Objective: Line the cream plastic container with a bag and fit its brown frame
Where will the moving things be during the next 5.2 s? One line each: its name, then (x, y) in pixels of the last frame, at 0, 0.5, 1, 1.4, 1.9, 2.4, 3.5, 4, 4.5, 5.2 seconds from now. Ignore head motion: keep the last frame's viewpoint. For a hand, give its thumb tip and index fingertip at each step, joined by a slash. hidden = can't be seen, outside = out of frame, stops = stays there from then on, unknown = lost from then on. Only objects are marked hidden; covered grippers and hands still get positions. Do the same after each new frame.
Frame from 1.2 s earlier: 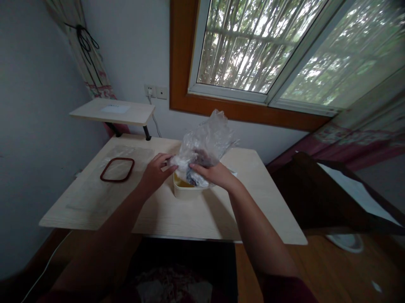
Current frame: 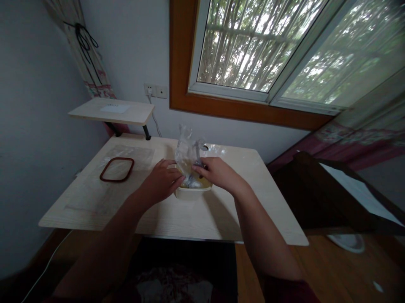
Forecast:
cream plastic container: (192, 183) (192, 183) (192, 183) (192, 183) (192, 183) (192, 183) (192, 183) (194, 175) (194, 173) (191, 175)
clear plastic bag: (190, 162) (187, 164) (194, 162) (195, 164) (196, 166) (193, 172) (192, 176) (194, 173) stops
left hand: (183, 179)/(183, 181) (175, 172)/(175, 168) (176, 172)/(176, 159) (184, 158)/(193, 142) (189, 161)/(196, 159) (176, 170)/(178, 170) (183, 196)/(178, 183) (177, 181)/(176, 170) (174, 161)/(170, 166) (179, 161)/(176, 167)
right hand: (194, 167)/(198, 171) (188, 175)/(187, 177) (210, 159)/(210, 160) (208, 176)/(205, 174) (208, 178)/(209, 172) (207, 186)/(207, 182) (211, 188)/(210, 188) (210, 186)/(213, 169) (206, 185)/(209, 162) (205, 180)/(199, 174)

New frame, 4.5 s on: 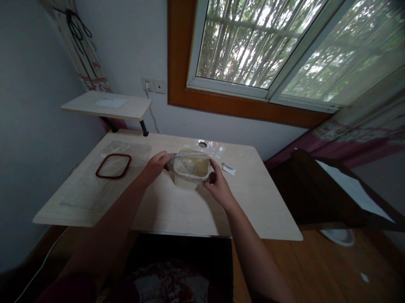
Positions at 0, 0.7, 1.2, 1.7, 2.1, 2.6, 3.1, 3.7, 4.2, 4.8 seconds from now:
cream plastic container: (191, 169) (189, 172) (188, 170) (186, 172) (187, 173) (185, 181) (187, 179) (183, 181) (182, 180) (180, 174)
clear plastic bag: (190, 167) (188, 169) (188, 168) (186, 169) (186, 170) (186, 179) (188, 176) (183, 179) (183, 178) (180, 173)
left hand: (171, 157)/(167, 162) (177, 157)/(174, 164) (168, 171)/(165, 172) (170, 182)/(167, 171) (160, 173)/(162, 164) (187, 179)/(189, 180) (192, 182)/(191, 183) (187, 188)/(188, 190) (187, 186)/(190, 186) (177, 192)/(166, 163)
right hand: (204, 182)/(207, 159) (203, 177)/(197, 171) (205, 177)/(205, 168) (198, 187)/(204, 172) (212, 182)/(215, 169) (193, 191)/(193, 189) (196, 194)/(195, 189) (194, 191)/(199, 185) (193, 191)/(198, 185) (184, 192)/(187, 176)

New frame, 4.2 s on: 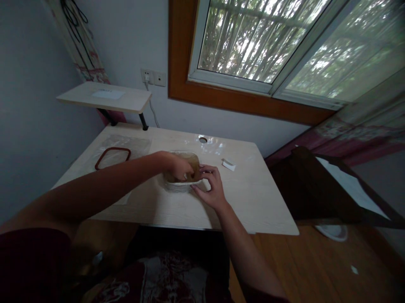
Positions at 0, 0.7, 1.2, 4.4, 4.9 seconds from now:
cream plastic container: (182, 174) (180, 168) stops
clear plastic bag: (183, 173) (180, 168) (179, 164) (185, 164) (183, 165)
left hand: (187, 180)/(190, 180) (177, 187)/(166, 157) unknown
right hand: (193, 186)/(198, 180) (184, 187)/(187, 171) (193, 181)/(199, 165) (199, 167)/(194, 171) (196, 169)/(201, 158)

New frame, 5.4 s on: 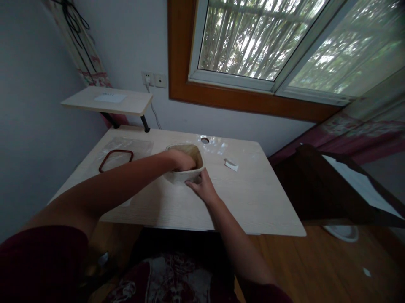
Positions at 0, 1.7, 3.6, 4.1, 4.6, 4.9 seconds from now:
clear plastic bag: (186, 164) (183, 171) stops
left hand: (186, 176)/(187, 176) (163, 155)/(168, 157) (190, 175)/(192, 175) (122, 173)/(124, 170) unknown
right hand: (186, 182)/(195, 164) (207, 163)/(198, 159) (200, 173)/(197, 175) (211, 179)/(212, 169) (213, 176)/(213, 172) (213, 176)/(213, 172)

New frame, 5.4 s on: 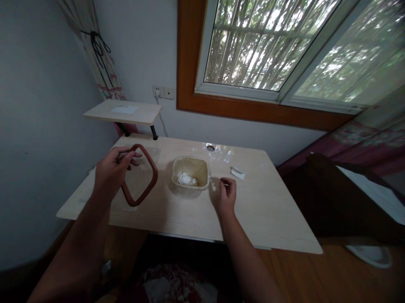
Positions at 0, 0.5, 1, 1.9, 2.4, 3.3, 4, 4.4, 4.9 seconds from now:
brown square frame: (138, 175) (166, 176) (178, 174) (189, 169) (174, 158) (189, 171) (189, 170) (190, 172) (194, 173)
left hand: (134, 153)/(135, 150) (163, 156)/(163, 156) (176, 155)/(170, 157) (176, 158)/(170, 162) (166, 143)/(165, 144) (204, 167)/(206, 168) (176, 159)/(169, 156) (175, 163)/(173, 159) (180, 162)/(179, 157)

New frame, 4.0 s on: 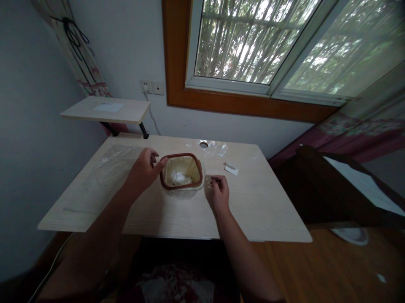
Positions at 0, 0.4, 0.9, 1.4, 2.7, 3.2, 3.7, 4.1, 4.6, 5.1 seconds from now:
brown square frame: (181, 171) (182, 172) (186, 172) (185, 172) (170, 159) (180, 169) (186, 171) stops
left hand: (166, 159)/(160, 156) (166, 163)/(164, 159) (171, 161)/(170, 156) (172, 162)/(171, 157) (164, 144)/(164, 141) (195, 150)/(199, 152) (187, 155)/(192, 153) (179, 157)/(182, 156) (180, 157)/(182, 156) (177, 158)/(177, 156)
right hand: (214, 181)/(212, 178) (215, 181)/(213, 179) (215, 181)/(212, 179) (196, 177)/(196, 158) (210, 167)/(206, 154) (203, 181)/(193, 175) (205, 187)/(199, 178) (205, 189)/(198, 176) (197, 181)/(193, 163) (198, 178)/(196, 160)

